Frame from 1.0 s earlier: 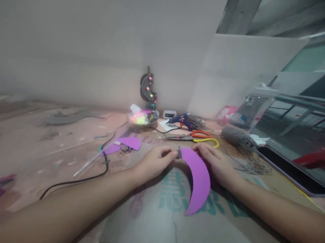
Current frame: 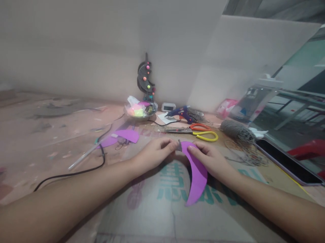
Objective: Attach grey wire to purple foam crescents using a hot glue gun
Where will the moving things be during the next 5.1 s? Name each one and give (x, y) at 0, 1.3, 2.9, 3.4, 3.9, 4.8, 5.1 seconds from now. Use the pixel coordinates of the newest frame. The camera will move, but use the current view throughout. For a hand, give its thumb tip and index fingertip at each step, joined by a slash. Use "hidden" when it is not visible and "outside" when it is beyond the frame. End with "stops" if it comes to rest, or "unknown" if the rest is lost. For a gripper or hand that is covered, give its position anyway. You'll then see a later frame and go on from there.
purple foam crescent with grey-wrapped tip: (199, 171) (199, 170) (199, 169) (198, 164) (198, 163) (199, 169) (197, 167)
left hand: (178, 143)/(177, 152) (172, 137)/(170, 146) (179, 146)/(175, 155) (177, 143)/(171, 154) (178, 143)/(174, 153) (178, 148)/(176, 151) (178, 148)/(178, 141)
right hand: (186, 147)/(188, 156) (186, 146)/(187, 155) (194, 139)/(190, 140) unknown

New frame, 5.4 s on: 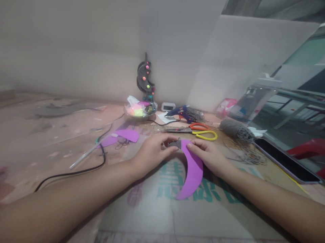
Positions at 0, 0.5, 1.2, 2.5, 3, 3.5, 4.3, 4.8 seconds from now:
purple foam crescent with grey-wrapped tip: (195, 169) (195, 170) (196, 175) (198, 176) (199, 177) (199, 180) (199, 180) (199, 172)
left hand: (177, 148)/(178, 141) (178, 149)/(178, 143) (177, 147)/(176, 151) (176, 149)/(176, 154) (177, 151)/(176, 157) (179, 152)/(177, 158) (178, 152)/(176, 159) (176, 147)/(174, 154)
right hand: (185, 144)/(187, 152) (185, 145)/(189, 154) (183, 149)/(187, 157) (183, 150)/(188, 157) (186, 145)/(185, 144) (182, 152)/(183, 156) (188, 140)/(184, 151) (192, 137)/(189, 140)

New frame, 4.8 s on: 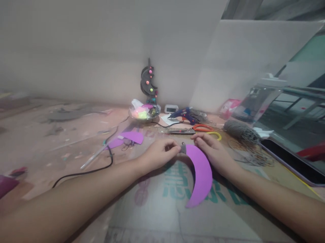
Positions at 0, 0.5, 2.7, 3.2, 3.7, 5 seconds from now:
purple foam crescent with grey-wrapped tip: (203, 173) (202, 172) (206, 139) (187, 152) (180, 144) (179, 146)
scissors with red and yellow handles: (194, 132) (194, 132) hidden hidden (227, 133) (215, 145)
left hand: (180, 149)/(178, 155) (181, 144)/(178, 152) (180, 125)/(179, 132) (175, 124)/(172, 133) (168, 117)/(166, 124) (167, 118)/(166, 124)
right hand: (196, 139)/(193, 141) (188, 148)/(190, 155) (205, 138)/(197, 132) unknown

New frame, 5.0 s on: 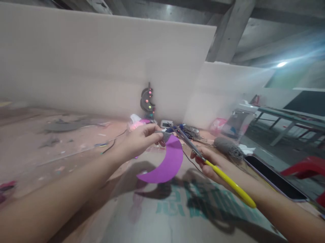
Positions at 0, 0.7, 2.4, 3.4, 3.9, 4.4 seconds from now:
purple foam crescent with grey-wrapped tip: (173, 161) (175, 163) (143, 166) hidden hidden (149, 215)
scissors with red and yellow handles: (204, 160) (200, 162) (218, 140) (194, 150) stops
grey yarn skein: (227, 148) (227, 148) (227, 148) (227, 148) (235, 143) (248, 134)
left hand: (163, 135)/(162, 140) (166, 137)/(165, 143) (157, 137)/(154, 141) unknown
right hand: (199, 167)/(193, 161) (196, 169)/(190, 164) (221, 135)/(205, 140) (218, 145)/(213, 135) unknown

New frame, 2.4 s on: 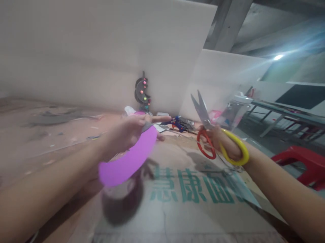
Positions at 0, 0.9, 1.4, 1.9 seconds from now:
purple foam crescent with grey-wrapped tip: (136, 157) hidden hidden (144, 202)
scissors with red and yellow handles: (212, 131) (189, 142) stops
grey yarn skein: (222, 137) (222, 137) (231, 132) (253, 122)
right hand: (215, 125)/(199, 131) (212, 136)/(208, 127) unknown

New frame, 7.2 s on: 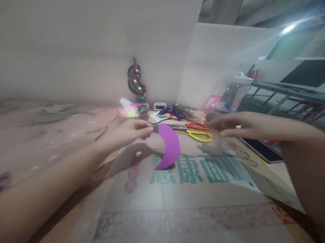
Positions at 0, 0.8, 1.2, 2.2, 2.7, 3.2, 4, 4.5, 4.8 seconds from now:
purple foam crescent with grey-wrapped tip: (172, 144) (181, 167) (180, 168) hidden (128, 159) (163, 154) (181, 143) (178, 127) (164, 117)
left hand: (156, 132)/(151, 138) (165, 145)/(162, 152) (164, 144)/(160, 153) unknown
right hand: (219, 130)/(214, 122) (177, 140)/(179, 148) (173, 143)/(179, 152) unknown

